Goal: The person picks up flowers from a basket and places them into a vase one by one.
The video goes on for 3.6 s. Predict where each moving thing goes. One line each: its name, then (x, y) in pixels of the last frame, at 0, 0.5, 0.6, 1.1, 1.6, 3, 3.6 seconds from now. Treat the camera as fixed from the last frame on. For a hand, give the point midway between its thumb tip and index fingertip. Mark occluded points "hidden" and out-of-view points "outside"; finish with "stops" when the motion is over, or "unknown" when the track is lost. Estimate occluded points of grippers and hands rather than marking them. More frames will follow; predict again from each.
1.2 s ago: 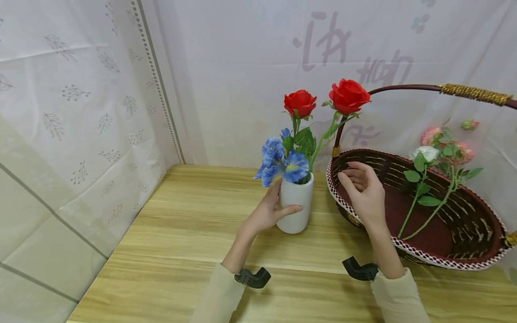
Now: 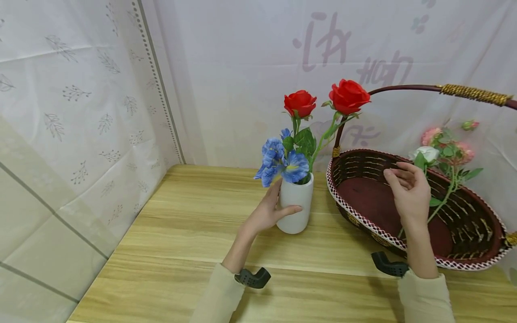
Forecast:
white rose with leafy stem: (423, 161) (423, 161) (423, 161) (423, 161) (423, 161) (420, 182) (419, 181)
right hand: (388, 168) (402, 167) (404, 167) (414, 162) (421, 162) (419, 178) (410, 186)

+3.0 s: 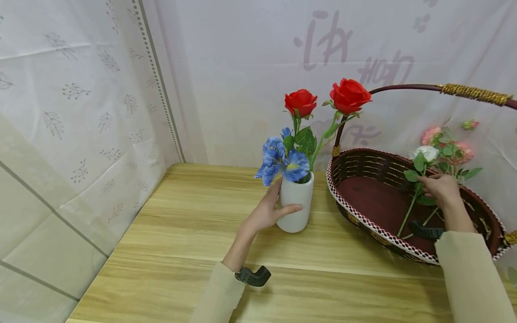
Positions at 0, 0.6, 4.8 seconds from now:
right hand: (419, 177) (410, 185) (424, 153)

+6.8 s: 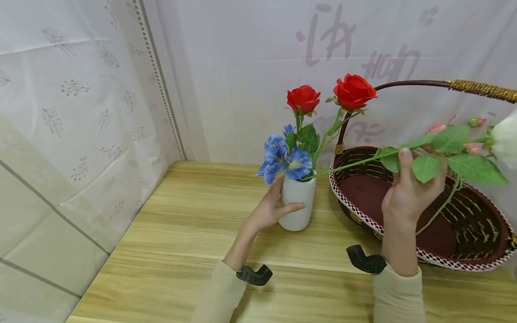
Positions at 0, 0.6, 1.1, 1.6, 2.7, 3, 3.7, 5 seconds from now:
white rose with leafy stem: (428, 145) (425, 140) (419, 139) (408, 138) (378, 134) (366, 131) (353, 134) (348, 145)
right hand: (409, 148) (394, 144) (387, 141) (372, 142) (344, 144) (338, 147) (326, 153) (318, 162)

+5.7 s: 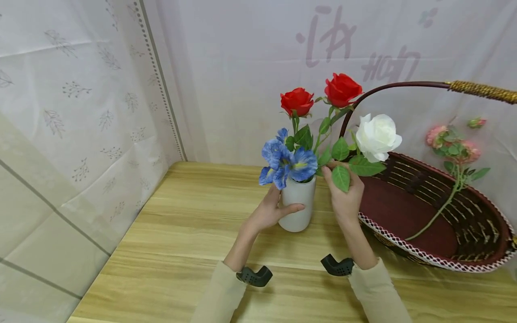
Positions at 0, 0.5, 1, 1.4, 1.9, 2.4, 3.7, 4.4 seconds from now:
right hand: (321, 167) (326, 171) (333, 178) (344, 180) (353, 183) (373, 184) (463, 181) (469, 180)

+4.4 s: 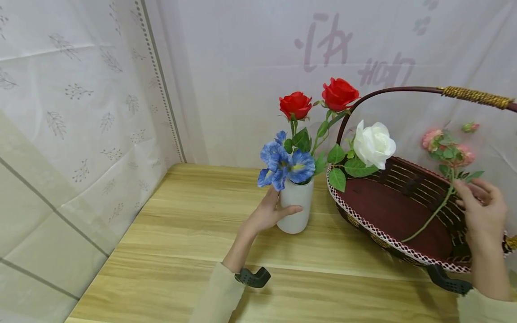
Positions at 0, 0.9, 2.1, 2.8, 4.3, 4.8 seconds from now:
pink flower sprig: (452, 183) (452, 183) (455, 184) (457, 180) (461, 162) (458, 160)
right hand: (462, 182) (461, 176) (447, 192) (448, 188) (458, 156) unknown

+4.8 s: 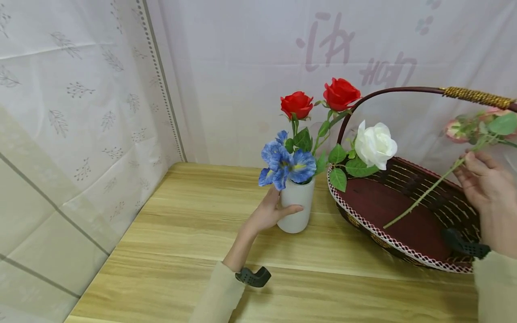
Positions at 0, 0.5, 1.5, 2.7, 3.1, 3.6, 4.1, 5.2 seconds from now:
pink flower sprig: (459, 160) (456, 158) (440, 164) (437, 167) (446, 168) (440, 168) (444, 172) (448, 171)

